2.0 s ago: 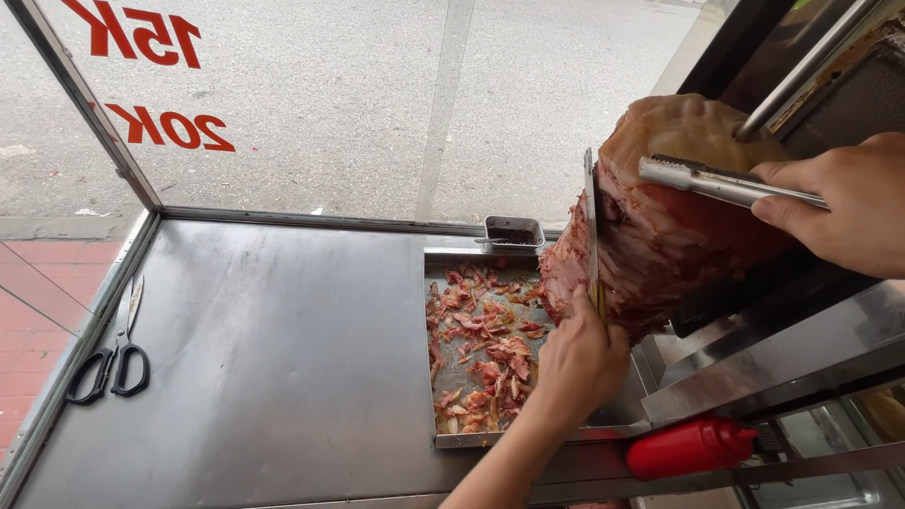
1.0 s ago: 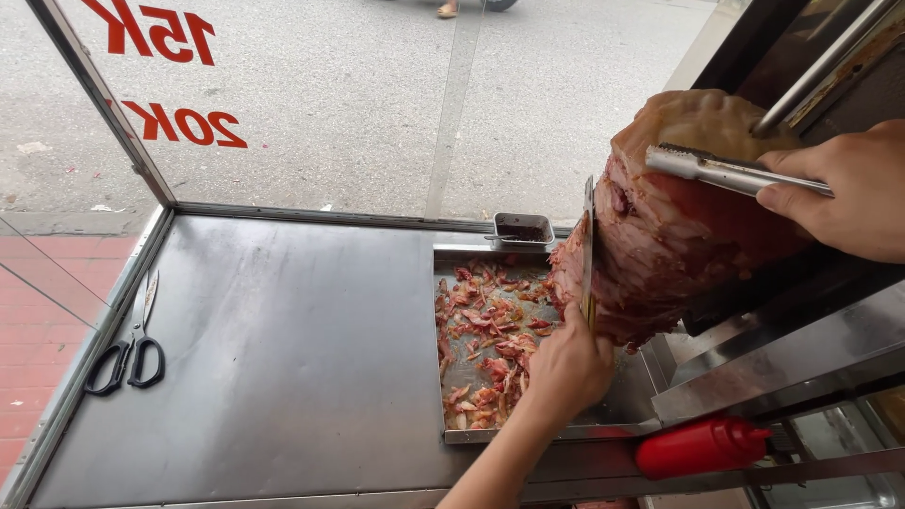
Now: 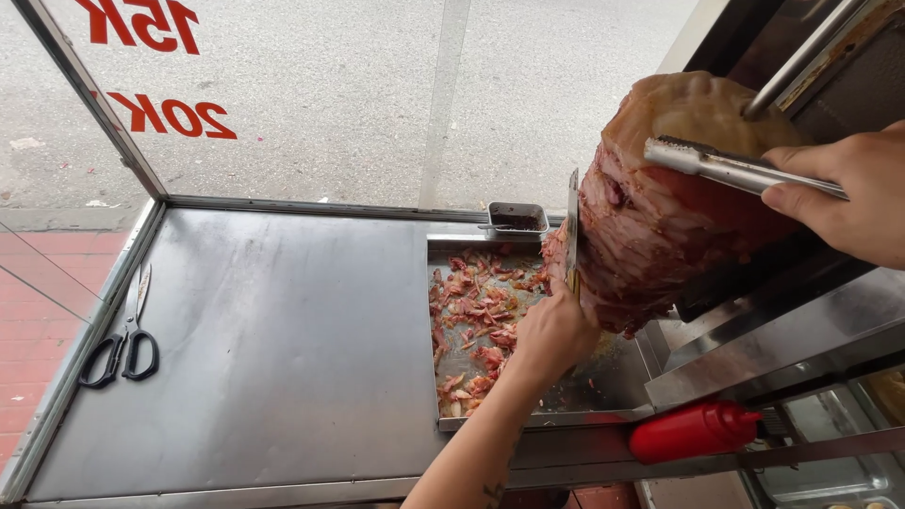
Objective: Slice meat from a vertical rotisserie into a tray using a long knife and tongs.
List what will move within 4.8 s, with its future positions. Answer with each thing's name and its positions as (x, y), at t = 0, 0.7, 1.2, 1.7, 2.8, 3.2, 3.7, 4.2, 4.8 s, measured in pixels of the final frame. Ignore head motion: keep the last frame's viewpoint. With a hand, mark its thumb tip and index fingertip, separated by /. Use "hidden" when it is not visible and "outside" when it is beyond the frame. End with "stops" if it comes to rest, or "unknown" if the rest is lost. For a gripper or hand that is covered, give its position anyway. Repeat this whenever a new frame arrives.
long knife with yellow handle: (571, 243) (561, 287) (558, 261) (551, 293) (497, 293) (509, 275) (418, 276) (405, 288) (404, 287)
metal tongs: (745, 171) (742, 170) (740, 173) (746, 181) (618, 308) (600, 305) (524, 279) (490, 281) (505, 285)
left hand: (587, 298)/(560, 305) (561, 360)/(540, 341) (558, 315)/(546, 321) (556, 352)/(540, 345) (482, 354)/(489, 346) (496, 329)/(499, 327) (392, 326)/(400, 334) (376, 330)/(392, 335) (380, 326)/(388, 336)
right hand: (781, 189)/(771, 158) (776, 188)/(763, 166) (777, 193)/(778, 152) (778, 202)/(785, 163) (625, 328)/(644, 309) (604, 323)/(631, 332) (519, 301)/(530, 316) (489, 275)/(480, 295) (507, 277)/(496, 286)

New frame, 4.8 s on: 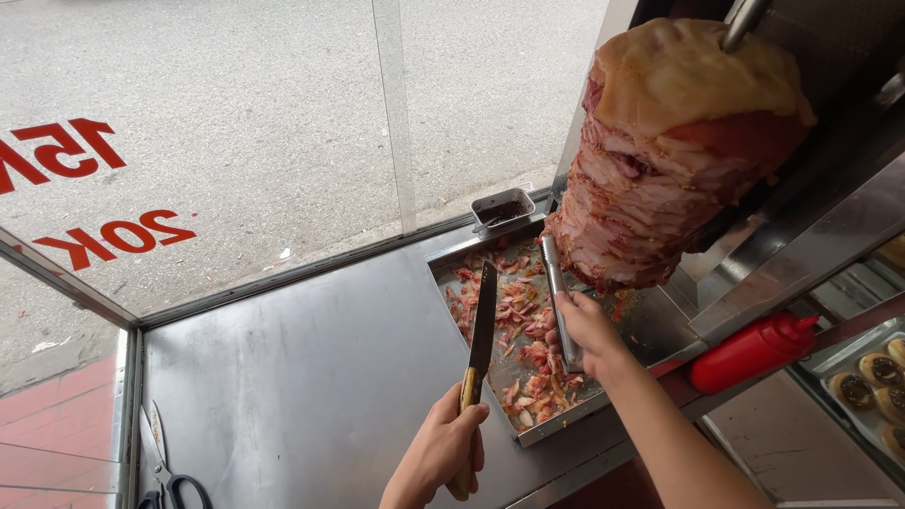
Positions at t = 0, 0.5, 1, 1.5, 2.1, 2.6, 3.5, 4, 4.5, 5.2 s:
long knife with yellow handle: (479, 353) (532, 335) (577, 359) (654, 246) (658, 205) (646, 221) (635, 207) (628, 167) (629, 199) (627, 194)
metal tongs: (560, 304) (578, 366) (653, 352) (806, 126) (731, 102) (721, 106) (720, 111) (725, 116) (725, 119) (735, 118)
stack of meat on a vertical spit: (667, 156) (667, 156) (667, 156) (668, 170) (681, 168) stops
left hand: (475, 406)/(484, 411) (535, 390)/(539, 395) (597, 421)/(599, 427) (696, 327)/(664, 286) (695, 295)/(637, 265) (685, 319)/(631, 277) (672, 287)/(631, 270) (664, 233)/(638, 240) (668, 277)/(628, 260) (665, 259)/(635, 268)
right hand: (560, 295)/(551, 308) (579, 357)/(568, 377) (660, 350)/(646, 364) (857, 144)/(845, 90) (763, 100)/(778, 93) (752, 104)/(751, 81) (749, 112)/(746, 84) (760, 118)/(756, 92) (763, 124)/(753, 92) (772, 126)/(765, 92)

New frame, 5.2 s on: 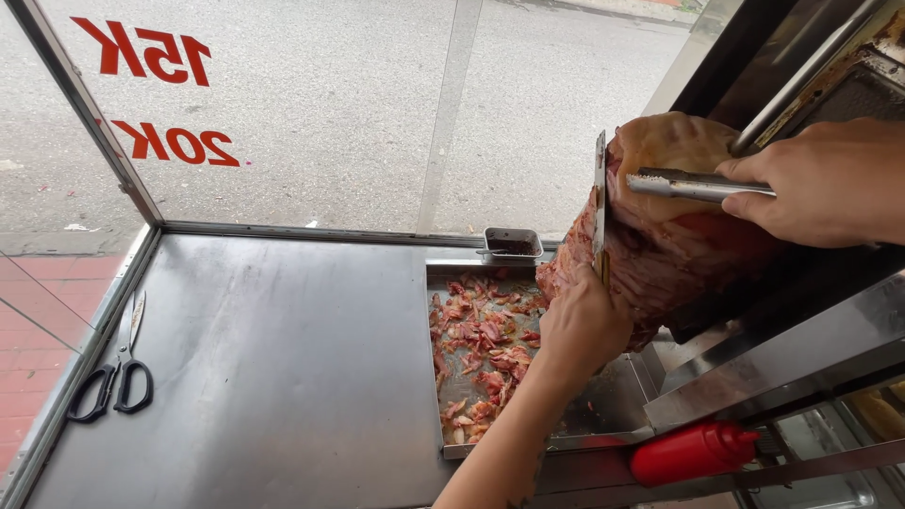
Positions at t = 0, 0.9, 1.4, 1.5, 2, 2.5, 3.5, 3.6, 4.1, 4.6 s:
long knife with yellow handle: (600, 226) (590, 271) (585, 287) (584, 255) (588, 259) (575, 281) (565, 286) (565, 272) (556, 304) (547, 325)
metal tongs: (710, 187) (712, 192) (714, 196) (717, 195) (727, 202) (726, 203) (748, 218) (742, 215) (745, 222) (738, 222)
left hand: (614, 293)/(588, 296) (605, 356)/(563, 313) (592, 377)/(558, 333) (594, 331)/(566, 298) (602, 329)/(581, 326) (582, 359)/(560, 336) (569, 355)/(554, 353) (574, 334)/(553, 338) (558, 374)/(542, 363) (548, 386)/(531, 381)
right hand: (736, 199)/(743, 173) (737, 204)/(747, 174) (742, 208)/(748, 181) (747, 212)/(750, 186) (757, 218)/(760, 187) (759, 221)/(754, 187) (783, 240)/(755, 210) (780, 236)/(751, 205) (781, 244)/(750, 213) (771, 246)/(742, 214)

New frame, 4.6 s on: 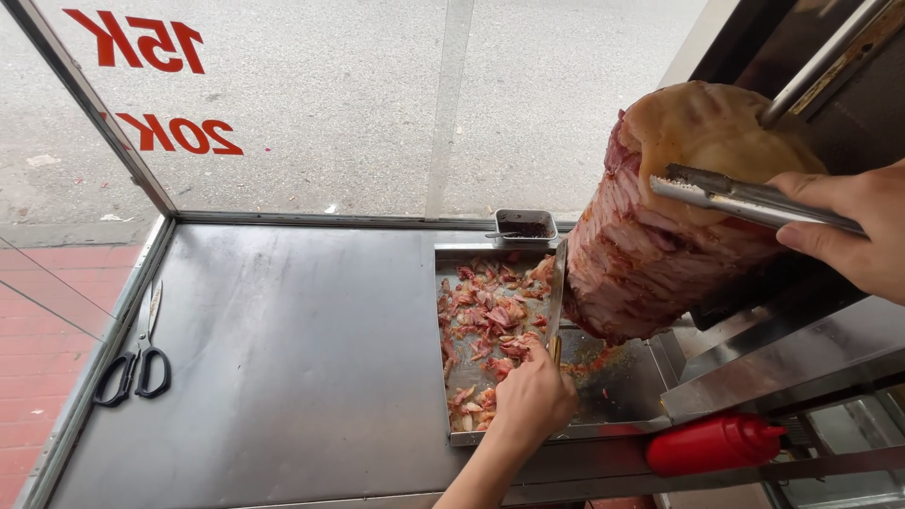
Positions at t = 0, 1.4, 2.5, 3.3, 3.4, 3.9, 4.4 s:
long knife with yellow handle: (556, 311) (592, 202) (595, 174) (594, 213) (598, 170) (594, 168) (590, 182)
metal tongs: (759, 204) (691, 130) (693, 142) (683, 142) (686, 144) (686, 145) (686, 152)
stack of meat on a vertical spit: (674, 209) (642, 203) (634, 197) (643, 201) stops
left hand: (556, 373)/(539, 368) (602, 292)/(560, 255) (606, 254)/(587, 252) (607, 298)/(576, 264) (618, 237)/(597, 248) (616, 232)/(592, 245) (608, 250)/(585, 257)
right hand: (794, 229)/(763, 195) (700, 143)/(722, 117) (708, 156)/(725, 125) (692, 163)/(707, 129) (694, 170)/(709, 132) (705, 166)/(721, 139) (706, 177)/(727, 136)

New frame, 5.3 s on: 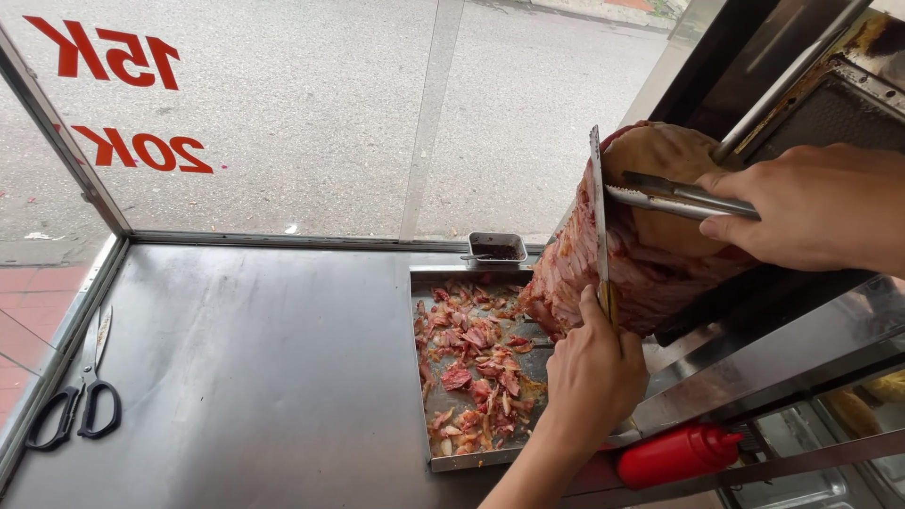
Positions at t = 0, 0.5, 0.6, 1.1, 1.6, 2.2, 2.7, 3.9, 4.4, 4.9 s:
long knife with yellow handle: (602, 243) (579, 231) (590, 225) (590, 223) (589, 265) (589, 234) (590, 234) (575, 271) (574, 274) (569, 299)
metal tongs: (693, 201) (692, 199) (693, 199) (692, 197) (695, 200) (703, 207) (706, 204) (716, 220) stops
left hand: (622, 335)/(579, 294) (591, 319)/(570, 283) (600, 311)/(577, 284) (599, 302)/(578, 287) (600, 351)/(568, 317) (601, 300)/(578, 301) (602, 300)/(580, 306) (591, 342)/(567, 326) (584, 341)/(563, 345) (572, 380)/(554, 356)
right hand: (717, 221)/(725, 185) (715, 217)/(722, 188) (715, 217)/(724, 187) (716, 217)/(723, 185) (720, 221)/(726, 184) (727, 228)/(726, 191) (731, 223)/(731, 189) (747, 246)/(737, 210) stops

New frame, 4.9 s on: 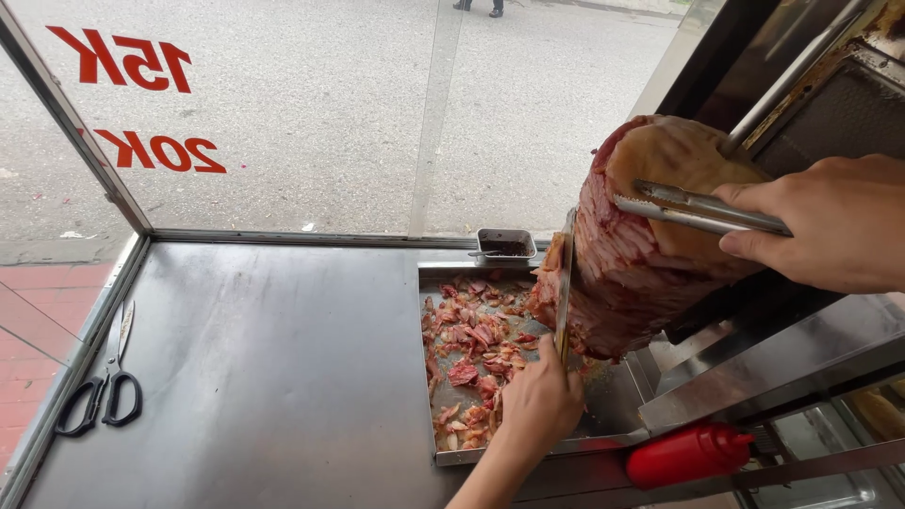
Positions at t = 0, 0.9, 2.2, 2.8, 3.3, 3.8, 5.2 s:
long knife with yellow handle: (564, 293) (552, 304) (529, 349) (549, 300) (544, 301) (534, 333) (588, 188)
metal tongs: (710, 213) (712, 219) (729, 243) (754, 254) (744, 250) (741, 250) (676, 154)
left hand: (566, 373)/(549, 350) (555, 381)/(531, 359) (530, 401)/(515, 405) (558, 375)/(526, 339) (548, 369)/(532, 350) (543, 404)/(522, 379) (595, 268)/(576, 265)
right hand: (734, 236)/(736, 199) (738, 242)/(737, 198) (759, 272)/(743, 221) (789, 303)/(754, 239) (775, 297)/(743, 235) (772, 299)/(754, 232) (690, 159)/(702, 144)

